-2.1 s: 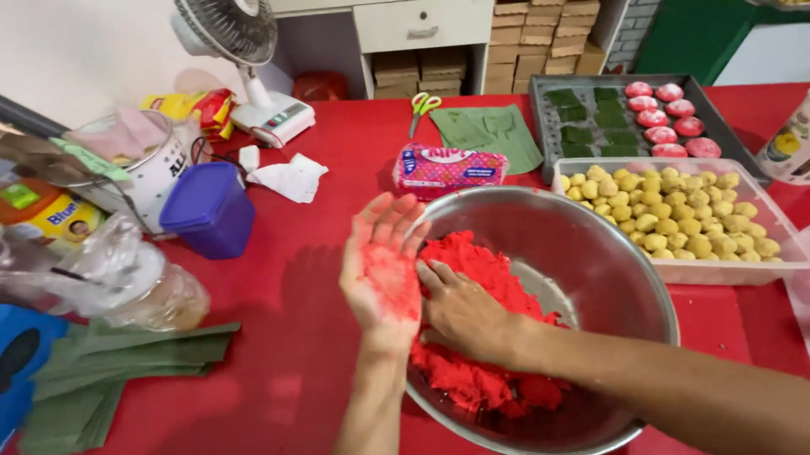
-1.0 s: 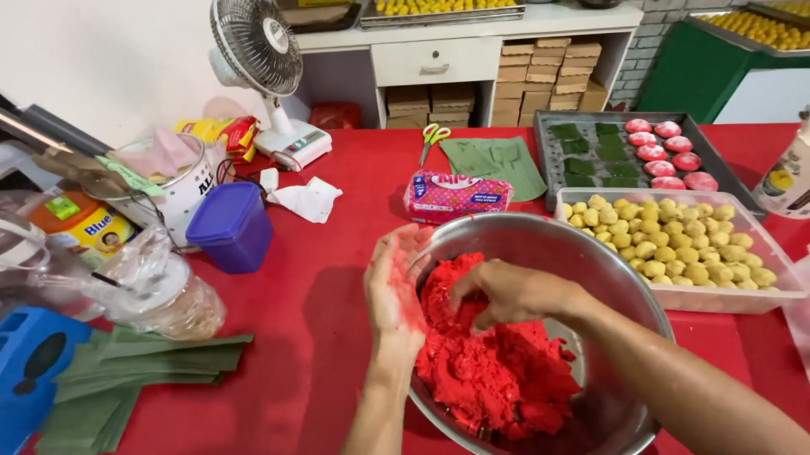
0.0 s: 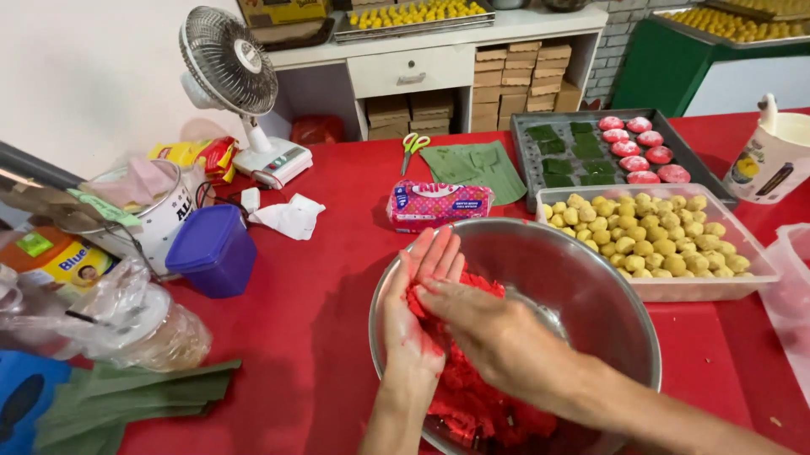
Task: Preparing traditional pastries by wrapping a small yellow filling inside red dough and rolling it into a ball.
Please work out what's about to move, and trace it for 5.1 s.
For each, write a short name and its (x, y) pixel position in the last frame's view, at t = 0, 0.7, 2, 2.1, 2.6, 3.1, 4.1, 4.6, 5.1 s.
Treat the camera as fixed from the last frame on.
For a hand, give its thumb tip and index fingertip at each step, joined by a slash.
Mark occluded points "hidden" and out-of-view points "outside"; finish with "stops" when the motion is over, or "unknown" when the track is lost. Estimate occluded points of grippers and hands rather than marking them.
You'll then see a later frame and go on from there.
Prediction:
portion of red dough: (424, 307) (458, 308) (439, 308) (437, 308) (427, 315) (442, 314) (455, 331) (440, 322) (438, 308)
left hand: (405, 252)/(432, 232) (437, 259)/(443, 217) (422, 258)/(464, 233) (400, 256)/(437, 229) (381, 273)/(416, 225) (429, 269)/(415, 218) (416, 262)/(457, 220) (406, 257)/(466, 220) (421, 261)/(465, 229)
right hand: (453, 322)/(420, 295) (466, 328)/(458, 283) (462, 361)/(435, 300) (466, 345)/(451, 298) (443, 347)/(430, 311) (464, 336)/(461, 309) (482, 341)/(459, 305) (470, 355)/(443, 316) (460, 383)/(445, 311)

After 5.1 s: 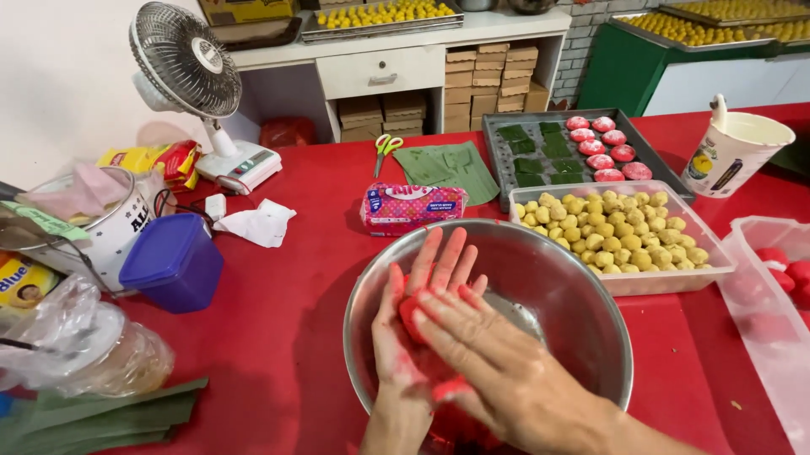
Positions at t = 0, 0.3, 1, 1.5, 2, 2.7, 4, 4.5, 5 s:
portion of red dough: (415, 317) (428, 317) (425, 323) (421, 314) (426, 319) (422, 323) (398, 319) (411, 326) (406, 325)
left hand: (396, 268)/(440, 233) (407, 271)/(449, 234) (397, 269)/(447, 229) (405, 270)/(441, 230) (398, 266)/(445, 224) (379, 266)/(424, 213) (360, 269)/(383, 216) (371, 271)/(419, 219) (359, 266)/(413, 214)
right hand: (440, 395)/(422, 321) (432, 452)/(416, 338) (440, 441)/(430, 342) (424, 442)/(413, 327) (449, 432)/(436, 344) (469, 357)/(461, 282) (455, 361)/(448, 362) (448, 319)/(432, 285) (450, 370)/(445, 315)

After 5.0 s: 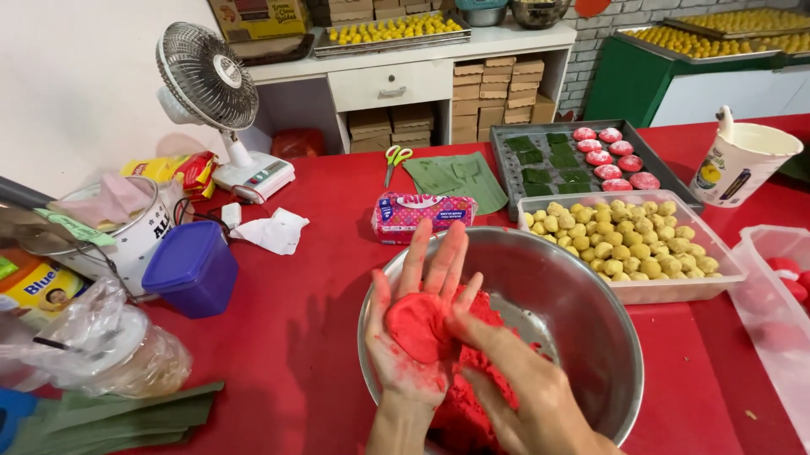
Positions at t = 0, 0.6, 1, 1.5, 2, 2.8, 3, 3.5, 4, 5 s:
portion of red dough: (421, 327) (440, 329) (441, 321) (440, 329) (438, 322) (438, 303) (434, 312) (443, 330) (442, 340) (444, 350)
yellow filling ball: hidden hidden hidden hidden hidden hidden hidden (488, 282) (451, 339) (459, 355)
left hand: (377, 270)/(428, 222) (425, 267)/(493, 248) (439, 273)/(481, 237) (434, 271)/(483, 239) (421, 269)/(469, 237) (411, 269)/(450, 239) (405, 273)/(444, 243) (413, 267)/(462, 238) (426, 280)/(480, 244) (442, 301)/(433, 224)
right hand: (464, 372)/(459, 319) (489, 419)/(460, 339) (463, 443)/(422, 346) (486, 412)/(441, 335) (499, 404)/(450, 347) (565, 221)/(562, 207) (560, 224)/(560, 223) (501, 302)/(492, 262) (461, 355)/(436, 304) (469, 371)/(452, 333)

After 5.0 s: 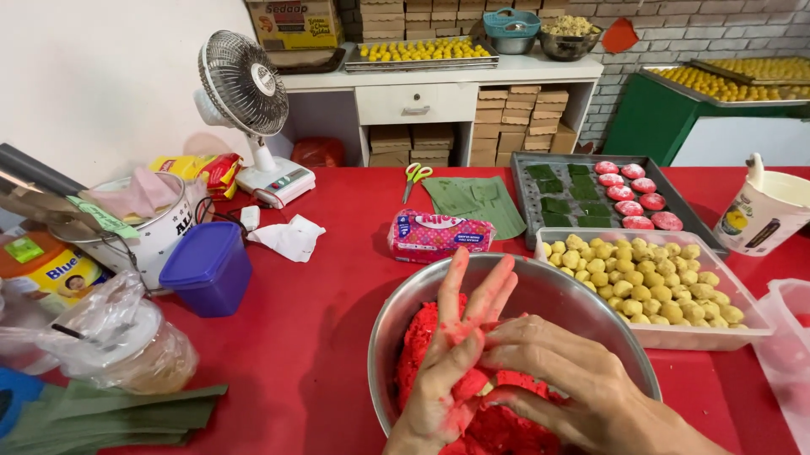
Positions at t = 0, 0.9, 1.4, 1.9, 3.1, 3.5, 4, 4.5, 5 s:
portion of red dough: (470, 380) (449, 364) (446, 357) (449, 365) (442, 352) (445, 354) (445, 352) (449, 355) (452, 354)
yellow filling ball: (485, 387) (464, 370) (459, 358) (462, 364) hidden hidden (442, 345) (446, 349) hidden
left hand: (473, 331)/(463, 249) (413, 320)/(486, 265) (464, 327)/(462, 273) (449, 330)/(443, 257) (451, 305)/(431, 261) (449, 303)/(430, 263) (428, 299)/(432, 265) (434, 304)/(434, 268) (463, 317)/(447, 273)
right hand: (494, 405)/(478, 363) (463, 391)/(471, 331) (459, 376)/(467, 329) (460, 386)/(466, 344) (452, 368)/(448, 348) (468, 375)/(461, 356) (528, 335)/(513, 319) (484, 370)/(467, 334) (471, 369)/(469, 340)

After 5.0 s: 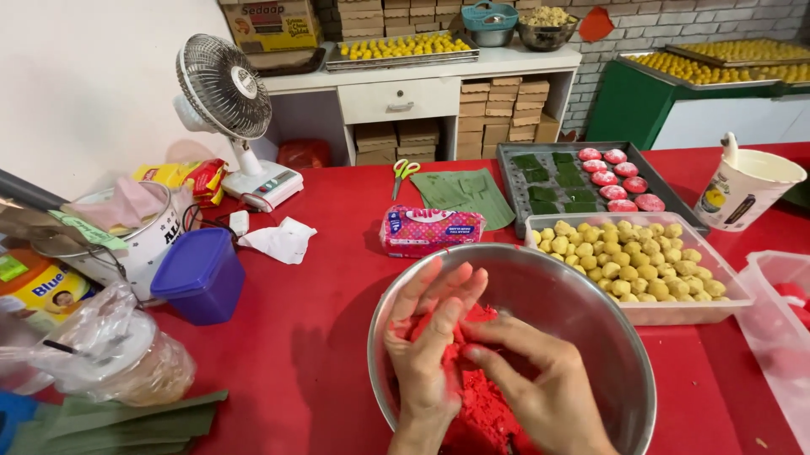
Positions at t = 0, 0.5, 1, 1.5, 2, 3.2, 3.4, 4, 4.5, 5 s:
portion of red dough: (448, 341) (447, 339) (446, 342) (451, 338) (446, 342) (443, 345) (448, 348) (456, 358) (452, 354) (463, 324)
left hand: (457, 304)/(438, 263) (433, 291)/(443, 269) (430, 291)/(440, 271) (442, 289)/(453, 271) (415, 283)/(434, 275) (419, 302)/(449, 256) (420, 306)/(460, 254) (409, 303)/(458, 243) (437, 289)/(435, 251) (400, 286)/(435, 263)
right hand: (468, 355)/(463, 327) (471, 376)/(469, 328) (458, 445)/(449, 342) (463, 353)/(457, 344) (458, 375)/(461, 354) (522, 360)/(525, 357) (532, 359)/(524, 348) (469, 396)/(453, 333) (455, 381)/(445, 322) (460, 343)/(454, 295)

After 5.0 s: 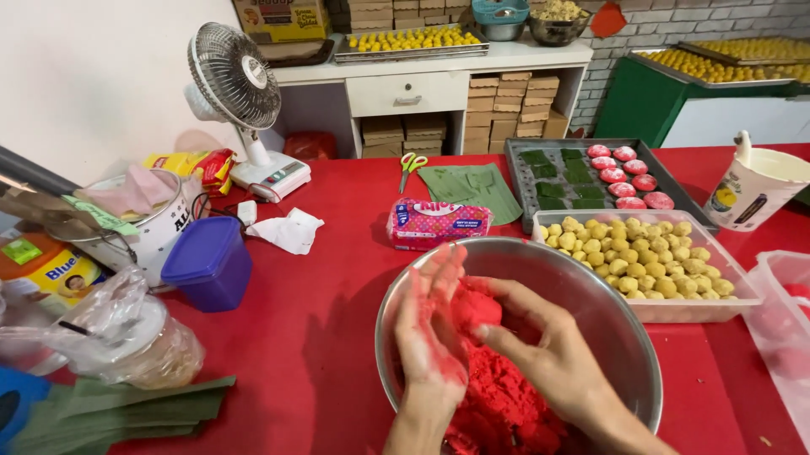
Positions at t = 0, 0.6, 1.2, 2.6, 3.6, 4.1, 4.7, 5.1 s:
portion of red dough: (476, 311) (466, 358) (461, 358) (497, 353) (504, 351) (500, 358) stops
left hand: (413, 272)/(448, 251) (419, 278)/(454, 235) (394, 295)/(431, 249) (496, 294)/(498, 262) (484, 298)/(494, 262) (482, 304)/(465, 250) (424, 284)/(494, 259) (428, 293)/(473, 268)
right hand: (473, 329)/(468, 282) (464, 401)/(441, 324) (465, 405)/(448, 311) (506, 357)/(492, 330) (511, 347)/(495, 301) (516, 362)/(494, 314) (514, 322)/(489, 264) (500, 349)/(473, 286)

